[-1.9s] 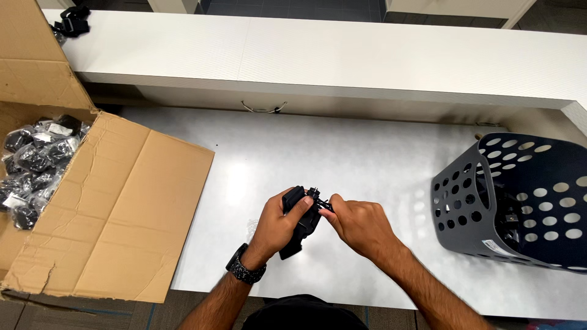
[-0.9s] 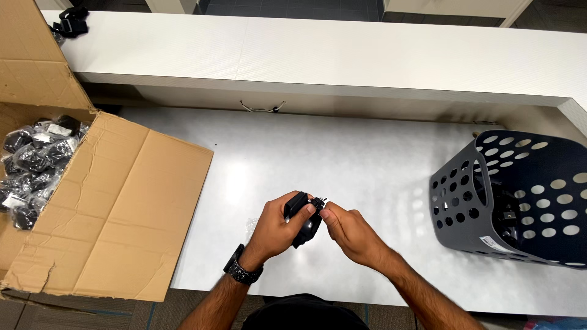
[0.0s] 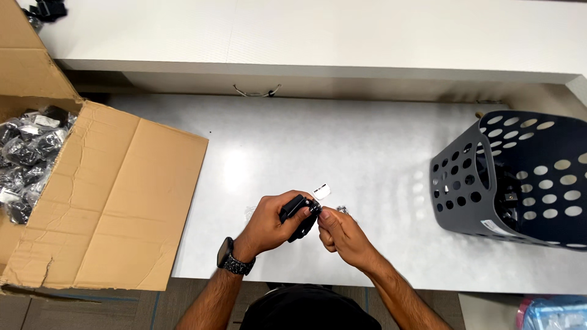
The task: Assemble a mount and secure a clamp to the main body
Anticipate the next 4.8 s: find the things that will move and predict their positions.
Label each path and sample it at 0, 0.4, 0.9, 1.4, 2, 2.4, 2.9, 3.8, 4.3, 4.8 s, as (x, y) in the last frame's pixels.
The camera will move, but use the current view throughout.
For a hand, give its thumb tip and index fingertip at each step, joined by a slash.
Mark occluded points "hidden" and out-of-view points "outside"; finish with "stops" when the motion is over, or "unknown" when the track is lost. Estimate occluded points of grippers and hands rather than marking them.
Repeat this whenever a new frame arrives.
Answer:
black strap mount with thumbscrew: (302, 216) (297, 213) (305, 232) (301, 236) stops
black phone clamp: (342, 210) (342, 210) (344, 223) (338, 215) (321, 202) (313, 202) (317, 201) (321, 212) stops
torn clear plastic wrapper: (342, 210) (342, 210) (343, 221) (336, 212) (318, 200) (310, 199) (315, 199) (320, 210) stops
left hand: (307, 207)/(313, 202) (302, 205)/(305, 199) (309, 236)/(302, 227) (317, 207)/(316, 196) (302, 193)/(304, 190) (297, 185)/(298, 187) (308, 192)/(306, 194) (314, 210)/(319, 204) (322, 212)/(322, 206) (312, 204)/(314, 206)
right hand: (325, 208)/(324, 232) (341, 209)/(334, 221) (347, 232)/(353, 223) (336, 224)/(344, 211) (322, 212)/(327, 195) (313, 212)/(320, 197) (309, 205)/(318, 200) (324, 205)/(325, 205) stops

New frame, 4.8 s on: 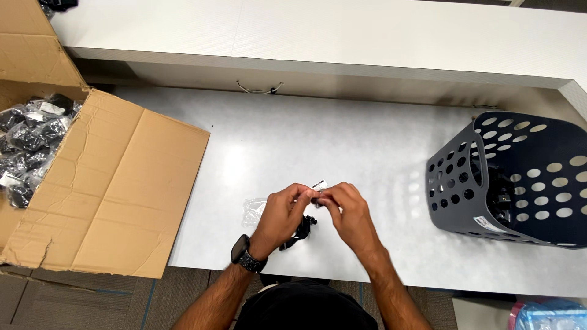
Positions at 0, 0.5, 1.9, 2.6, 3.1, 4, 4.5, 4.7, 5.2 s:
black phone clamp: (318, 201) (323, 203) (315, 180) (320, 172) (328, 176) (324, 202) (316, 203) (321, 212) (338, 201)
torn clear plastic wrapper: (318, 200) (323, 201) (312, 173) (320, 161) (319, 172) (317, 193) (307, 196) (282, 193) (273, 201)
left hand: (310, 194)/(312, 196) (319, 203)/(320, 200) (317, 195)/(305, 181) (301, 180)/(305, 179) (298, 181)/(298, 176) (307, 182)/(312, 182) (297, 178)/(300, 186) (282, 173)/(285, 181) (262, 201)/(259, 202)
right hand: (319, 198)/(320, 196) (325, 198)/(326, 203) (334, 194)/(329, 184) (333, 189)/(325, 179) (344, 182)/(335, 183) (342, 197)/(335, 203) (335, 201)/(330, 208) (340, 204)/(334, 214) (356, 196)/(343, 198)

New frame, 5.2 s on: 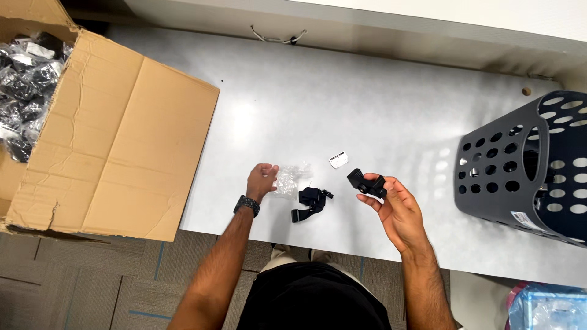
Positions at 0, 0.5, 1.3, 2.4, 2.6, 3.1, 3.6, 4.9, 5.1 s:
black strap mount with thumbscrew: (311, 202) (319, 195) (330, 213) (331, 236) (331, 238) (329, 229) (333, 232) (334, 245) (333, 243)
black phone clamp: (367, 184) (388, 197) (381, 188) (346, 183) (345, 184) (346, 191) (349, 193) (349, 196) (349, 198)
left hand: (277, 169)/(273, 168) (324, 206)/(321, 190) (333, 196)/(335, 196) (338, 190)/(335, 207) (338, 191)/(335, 209) (328, 192)/(328, 199) (330, 192)/(322, 198) (335, 200)/(319, 208) (333, 197)/(321, 206)
right hand: (389, 182)/(373, 182) (409, 187)/(394, 190) (373, 197)/(378, 177) (344, 198)/(347, 180) (345, 198)/(347, 182) (348, 206)/(347, 190) (363, 221)/(348, 184) (345, 191)/(331, 163) (350, 190)/(330, 182)

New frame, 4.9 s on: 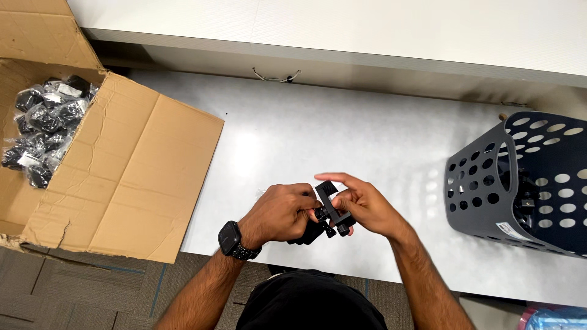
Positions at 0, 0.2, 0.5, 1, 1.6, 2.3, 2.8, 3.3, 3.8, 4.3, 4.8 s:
black strap mount with thumbscrew: (311, 229) (311, 229) (312, 232) (311, 230) (310, 229) (298, 230) (304, 239) (307, 233) (300, 203) (308, 192) (301, 204)
black phone clamp: (335, 205) (336, 209) (338, 212) (338, 212) (333, 204) (329, 205) (324, 210) (325, 213) (330, 211) (334, 202) (331, 199)
left hand: (322, 209)/(309, 218) (321, 207)/(311, 217) (324, 212)/(313, 220) (323, 212)/(314, 218) (321, 206)/(312, 215) (314, 208)/(307, 215) (316, 206)/(327, 220) (320, 208)/(324, 208) (323, 210)/(311, 191) (314, 198)/(321, 185) (321, 200)/(318, 189)
right hand: (330, 200)/(319, 177) (336, 200)/(319, 195) (334, 208)/(349, 221) (331, 198)/(322, 193) (335, 225)/(330, 220) (332, 237)/(315, 196) (326, 211)/(316, 199) (324, 215)/(315, 203) (322, 218)/(319, 204) (326, 202)/(327, 194) (330, 200)/(322, 193)

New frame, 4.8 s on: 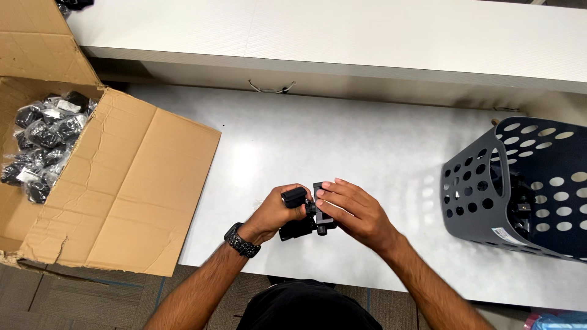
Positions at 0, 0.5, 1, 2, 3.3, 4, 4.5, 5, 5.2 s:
black strap mount with thumbscrew: (296, 213) (295, 218) (304, 202) (475, 231) (467, 194) hidden hidden hidden hidden
black phone clamp: (324, 207) (324, 215) (334, 210) (495, 243) (480, 196) hidden hidden hidden hidden
torn clear plastic wrapper: (293, 206) (293, 206) (293, 206) (293, 206) (293, 206) (293, 206) (293, 206) (289, 217) (292, 220)
clear plastic bag: (267, 211) (267, 211) (267, 211) (267, 211) (267, 211) (267, 211) (272, 218) stops
small white paper label: (329, 190) (329, 190) (329, 190) (329, 190) (329, 190) (329, 190) (329, 192) (310, 201) (306, 211)
left hand: (315, 208)/(313, 198) (318, 217)/(312, 206) (318, 213)/(314, 203) (478, 245)/(494, 217) (479, 225)/(490, 227) (327, 213)/(333, 199) (279, 233)/(277, 227) (296, 232)/(285, 225) (292, 236)/(287, 227)
right hand: (323, 208)/(314, 202) (320, 214)/(312, 215) (321, 222)/(323, 202) (466, 239)/(489, 223) (461, 198)/(459, 185) (453, 199)/(450, 190) (330, 203)/(324, 189) (296, 221)/(302, 207) (306, 226)/(304, 219)

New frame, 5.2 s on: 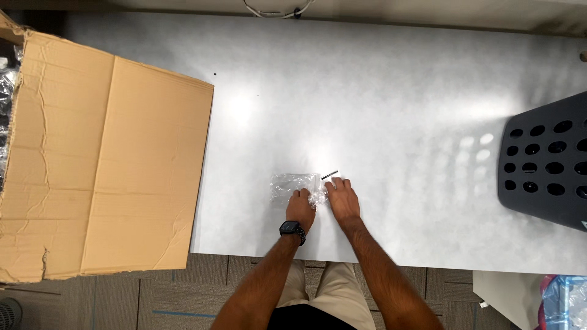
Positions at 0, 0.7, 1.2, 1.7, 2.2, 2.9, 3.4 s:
torn clear plastic wrapper: (315, 189) (316, 180) (311, 178) (420, 213) outside (586, 318) (579, 299)
clear plastic bag: (293, 187) (313, 182) (308, 177) (404, 203) (560, 304) (578, 315) (579, 299)
left hand: (314, 206)/(308, 196) (329, 185)/(317, 178) (317, 171)/(319, 173) (414, 220)/(422, 187) (576, 304)/outside outside/(580, 328) (440, 280)/(430, 275)
right hand: (330, 195)/(327, 186) (317, 189)/(316, 189) (327, 204)/(323, 197) (427, 230)/(438, 201) outside (579, 314)/(586, 308) (567, 294)/(577, 288)

